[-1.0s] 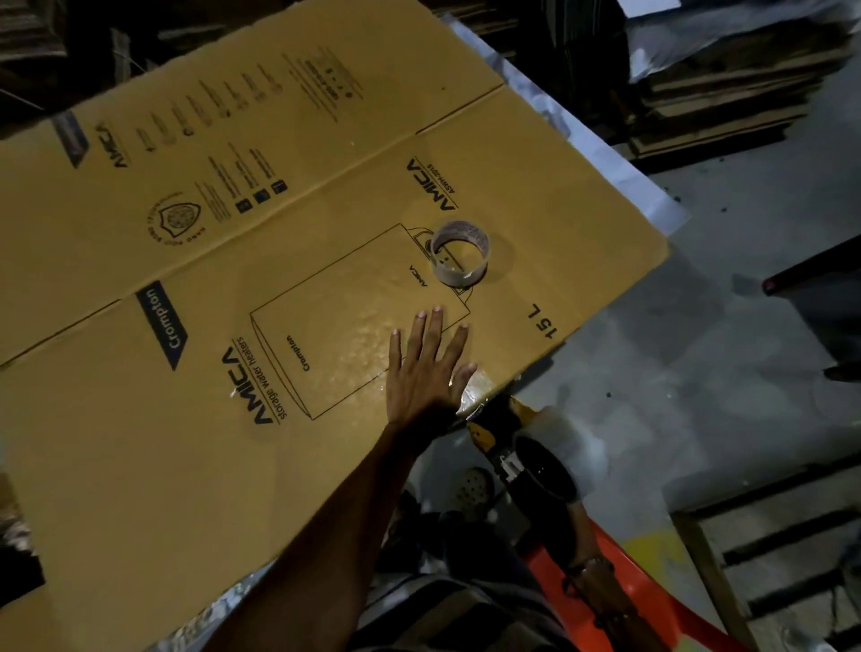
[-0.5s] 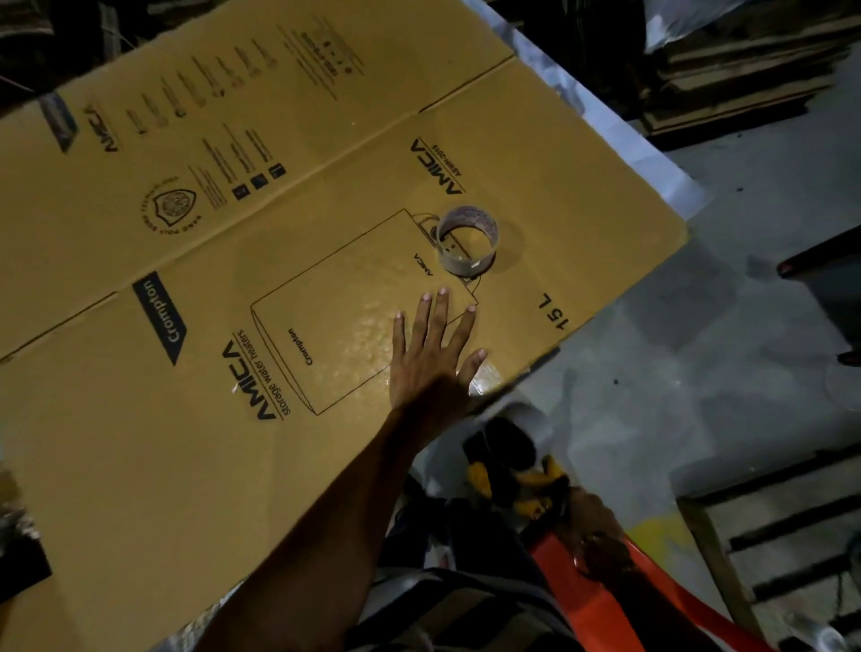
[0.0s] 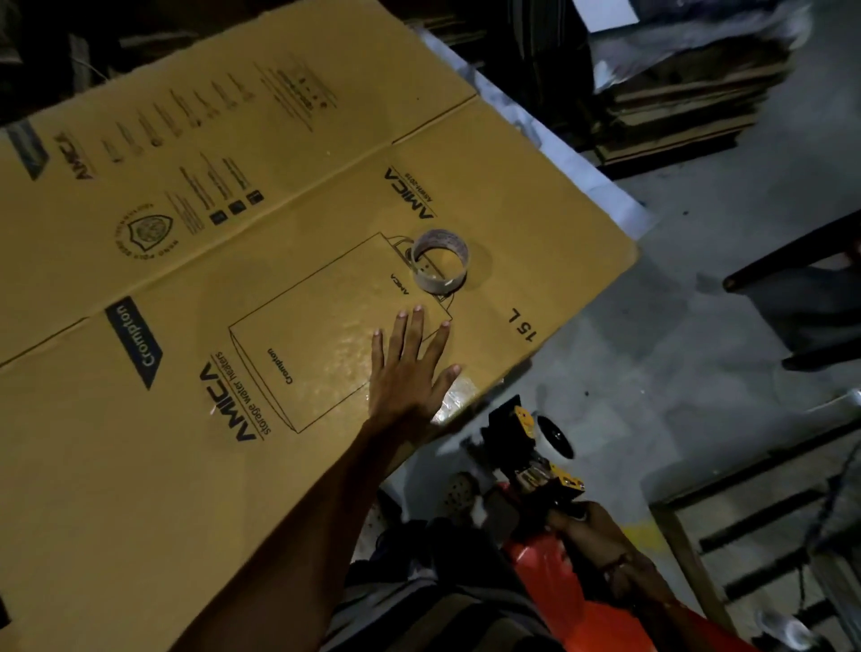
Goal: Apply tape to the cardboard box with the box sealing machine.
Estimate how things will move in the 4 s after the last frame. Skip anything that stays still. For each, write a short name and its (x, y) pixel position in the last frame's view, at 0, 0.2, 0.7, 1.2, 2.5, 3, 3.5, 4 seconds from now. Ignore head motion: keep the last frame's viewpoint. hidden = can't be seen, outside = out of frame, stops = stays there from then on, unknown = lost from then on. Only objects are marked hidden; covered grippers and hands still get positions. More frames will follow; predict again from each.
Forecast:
yellow and black tape dispenser gun: hidden (545, 454) (527, 429) (425, 370) (289, 197) (298, 203) stops

